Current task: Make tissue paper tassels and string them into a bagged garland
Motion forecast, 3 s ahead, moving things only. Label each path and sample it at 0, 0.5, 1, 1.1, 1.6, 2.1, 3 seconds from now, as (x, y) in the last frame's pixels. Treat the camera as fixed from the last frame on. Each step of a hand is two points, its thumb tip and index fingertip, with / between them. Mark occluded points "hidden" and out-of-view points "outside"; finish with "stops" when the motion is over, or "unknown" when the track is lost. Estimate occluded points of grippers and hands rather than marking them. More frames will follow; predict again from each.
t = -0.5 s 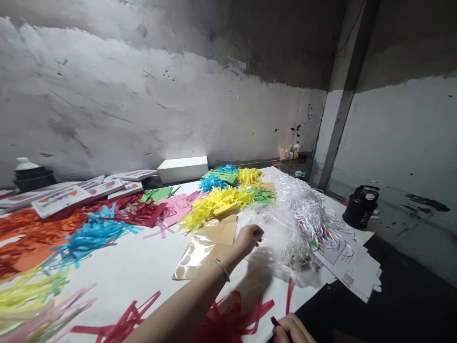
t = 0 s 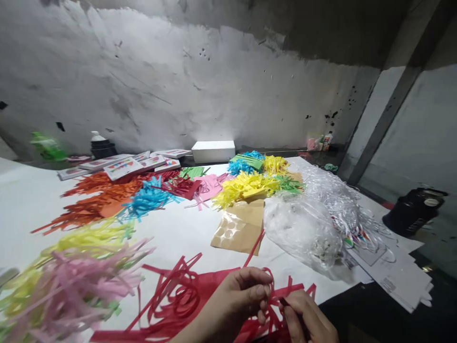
red fringed tissue paper tassel: (278, 309) (233, 328) (226, 338) (225, 341) outside outside outside
left hand: (269, 289)/(269, 283) (228, 312)/(233, 313) (220, 336)/(222, 311) (218, 340)/(220, 308) outside/(220, 318) outside/(227, 337) outside/(221, 342)

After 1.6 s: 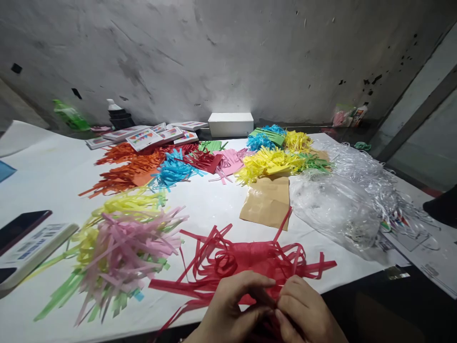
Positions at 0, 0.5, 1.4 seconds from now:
left hand: (266, 310)/(274, 285) (266, 312)/(274, 298) (272, 304)/(269, 302)
right hand: (282, 301)/(279, 319) (285, 301)/(281, 321) (292, 305)/(290, 326)

